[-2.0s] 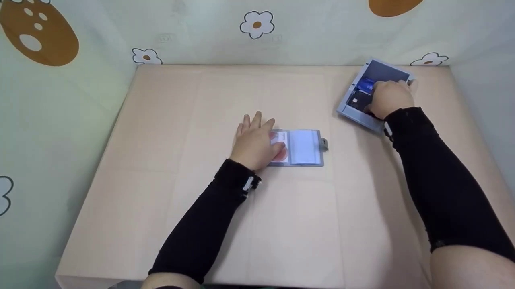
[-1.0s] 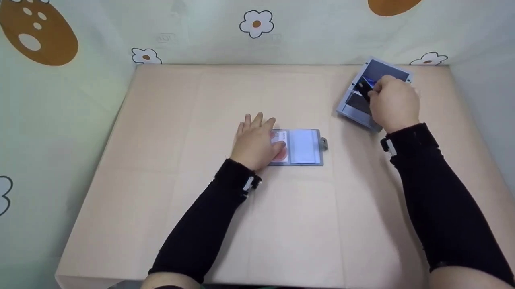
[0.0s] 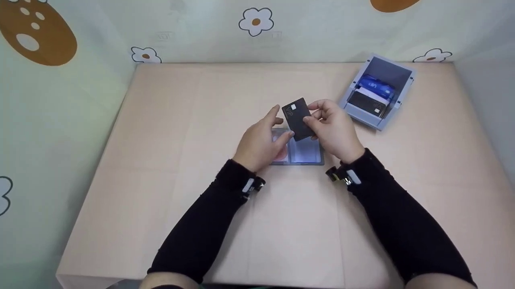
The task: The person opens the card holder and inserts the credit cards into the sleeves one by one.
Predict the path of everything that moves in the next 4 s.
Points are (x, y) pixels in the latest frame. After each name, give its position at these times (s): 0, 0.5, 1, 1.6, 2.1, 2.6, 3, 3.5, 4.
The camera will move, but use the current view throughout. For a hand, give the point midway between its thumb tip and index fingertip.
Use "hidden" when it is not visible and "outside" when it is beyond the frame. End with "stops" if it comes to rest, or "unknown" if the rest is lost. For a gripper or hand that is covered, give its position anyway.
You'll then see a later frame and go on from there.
black chip card: (299, 119) (294, 126) (284, 130) (281, 136) (282, 140) (283, 142) stops
left hand: (282, 120) (282, 121) (274, 121) (273, 127) (275, 130) (276, 132) (277, 133) stops
right hand: (303, 117) (296, 121) (304, 137) (306, 145) stops

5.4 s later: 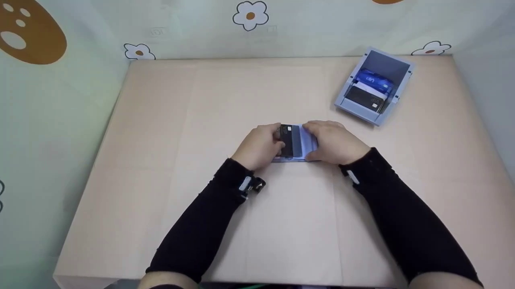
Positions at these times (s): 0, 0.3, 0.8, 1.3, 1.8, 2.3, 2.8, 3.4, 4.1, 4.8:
black chip card: (290, 140) (295, 141) (298, 141) (301, 141) (301, 141) (302, 141) (302, 141) (302, 140) (300, 139) (298, 136)
left hand: (281, 138) (283, 138) (290, 141) (292, 142) (291, 143) (290, 143) (289, 144) (289, 142) (289, 143) (294, 143)
right hand: (303, 144) (303, 145) (303, 144) (303, 142) (302, 142) (301, 144) (302, 144) (302, 145) (302, 138) (303, 123)

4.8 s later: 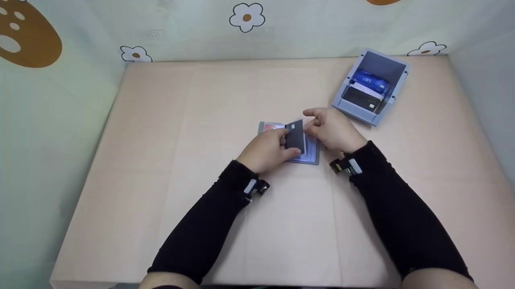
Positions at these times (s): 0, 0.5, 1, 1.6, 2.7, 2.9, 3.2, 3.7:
black chip card: (361, 100) (361, 100) (361, 100) hidden (352, 95) (352, 94) (354, 92) (362, 80)
left hand: (291, 144) (292, 144) (275, 132) (266, 134) (268, 142) (268, 143) (268, 142) (270, 137)
right hand: (300, 124) (294, 128) (295, 127) (344, 95) (363, 102) (363, 98) (361, 93) (368, 80)

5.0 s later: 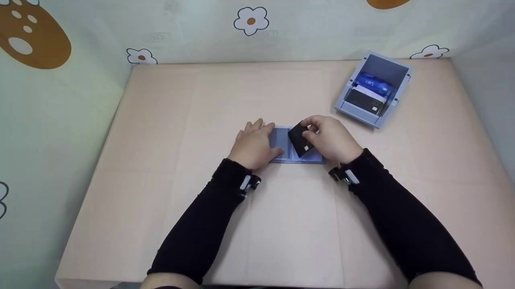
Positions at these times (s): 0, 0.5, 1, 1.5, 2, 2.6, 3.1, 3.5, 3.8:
black chip card: (302, 139) (298, 139) (297, 140) (292, 141) (288, 141) (282, 143) stops
right hand: (300, 131) (299, 134) (299, 136) (294, 140) (294, 150) (287, 156) (284, 152) (284, 152) (287, 145)

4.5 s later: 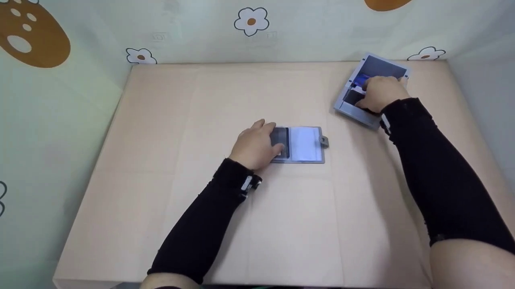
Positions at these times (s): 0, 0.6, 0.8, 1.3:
black chip card: (354, 97) (353, 97) (354, 95) (365, 83)

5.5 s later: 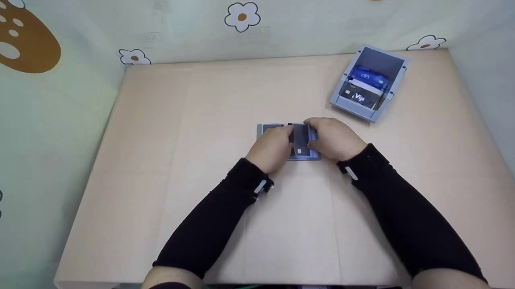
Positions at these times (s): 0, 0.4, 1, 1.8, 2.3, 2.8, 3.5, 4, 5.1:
black VIP card: (359, 96) (359, 96) (359, 96) (359, 96) (359, 96) (349, 89) (360, 84) (355, 77) (289, 137)
left hand: (289, 137) (297, 144) (295, 143) (280, 133) (264, 131) (267, 136) stops
right hand: (305, 135) (306, 131) (307, 128) (308, 118) (362, 97) (365, 93) (367, 80) (362, 78) (295, 136)

